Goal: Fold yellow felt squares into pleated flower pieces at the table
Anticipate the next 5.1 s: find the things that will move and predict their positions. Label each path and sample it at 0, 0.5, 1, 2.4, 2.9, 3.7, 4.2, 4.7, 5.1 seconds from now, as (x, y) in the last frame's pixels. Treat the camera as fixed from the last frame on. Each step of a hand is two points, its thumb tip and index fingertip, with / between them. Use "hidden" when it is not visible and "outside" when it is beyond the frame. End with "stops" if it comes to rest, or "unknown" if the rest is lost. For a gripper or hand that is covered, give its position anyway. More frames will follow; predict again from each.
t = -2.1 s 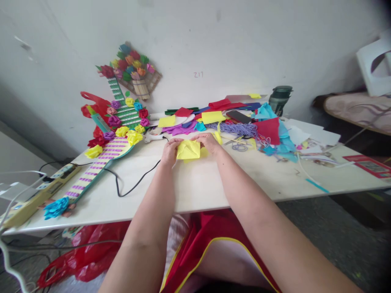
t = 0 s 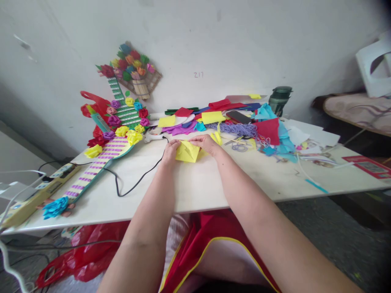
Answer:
folded yellow felt square: (188, 151) (188, 152) (188, 152) (187, 153) (187, 151) (186, 151) (184, 148) (183, 145) (184, 144)
right hand: (190, 143)/(188, 142) (191, 145)/(188, 143) (192, 145)/(187, 144) (191, 145)/(184, 143) (188, 138)/(187, 140) (190, 143)/(193, 146) (188, 140)/(191, 142) (182, 148)/(188, 147) (186, 147)/(190, 146)

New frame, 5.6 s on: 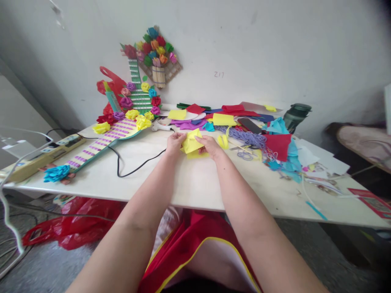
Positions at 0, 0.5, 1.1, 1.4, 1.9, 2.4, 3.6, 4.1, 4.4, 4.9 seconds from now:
right hand: (193, 137)/(195, 141) (196, 139)/(196, 140) (197, 138)/(196, 137) (198, 138)/(197, 137) (199, 139)/(196, 136) (196, 137)/(197, 139) (197, 140)/(194, 138) (197, 143)/(193, 142) (198, 142)/(193, 141) (198, 139)/(193, 132)

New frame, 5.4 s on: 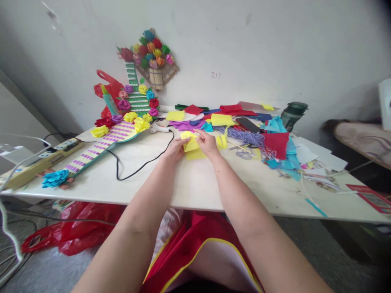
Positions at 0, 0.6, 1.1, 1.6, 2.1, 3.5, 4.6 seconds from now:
folded yellow felt square: (191, 142) (191, 143) (194, 148) (194, 149) (195, 148) (189, 144) (186, 139)
left hand: (191, 138)/(192, 135) (192, 141)/(192, 138) (195, 147)/(196, 144) (196, 148)/(198, 145) (194, 141)/(195, 143) (193, 142)/(190, 141) (189, 138)/(184, 137)
right hand: (196, 139)/(192, 131) (194, 139)/(198, 144) (194, 138)/(196, 143) (194, 137)/(196, 142) (194, 137)/(201, 144) (195, 140)/(196, 143) (186, 145)/(190, 150)

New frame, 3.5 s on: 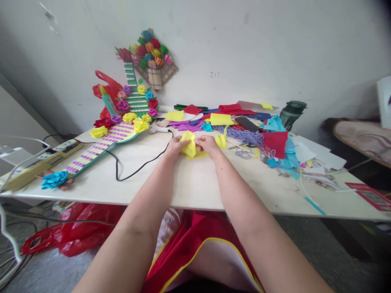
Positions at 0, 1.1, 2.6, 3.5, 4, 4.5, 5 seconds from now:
left hand: (192, 141)/(189, 141) (189, 138)/(183, 137) (191, 143)/(190, 137) (195, 150)/(196, 143) (194, 146)/(193, 144) (193, 143)/(191, 142) (188, 143)/(189, 139)
right hand: (194, 140)/(195, 143) (185, 145)/(189, 150) (194, 136)/(196, 140) (195, 141)/(196, 141) (195, 143)/(197, 141) (195, 142)/(194, 140) (197, 141)/(194, 139)

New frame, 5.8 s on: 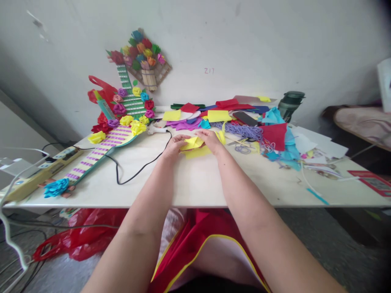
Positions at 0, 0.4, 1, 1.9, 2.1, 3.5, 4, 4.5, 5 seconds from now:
left hand: (188, 143)/(190, 138) (189, 144)/(190, 138) (188, 143)/(189, 138) (187, 140)/(188, 139) (188, 141)/(189, 139) (191, 140)/(189, 143) (192, 140)/(189, 143) (193, 140)/(190, 144) (187, 134)/(187, 142)
right hand: (194, 132)/(195, 135) (197, 130)/(199, 138) (195, 144)/(191, 135) (196, 142)/(194, 139) (196, 142)/(194, 139) (202, 134)/(199, 131) (194, 136)/(200, 140) (191, 140)/(196, 141) (191, 139)/(197, 141)

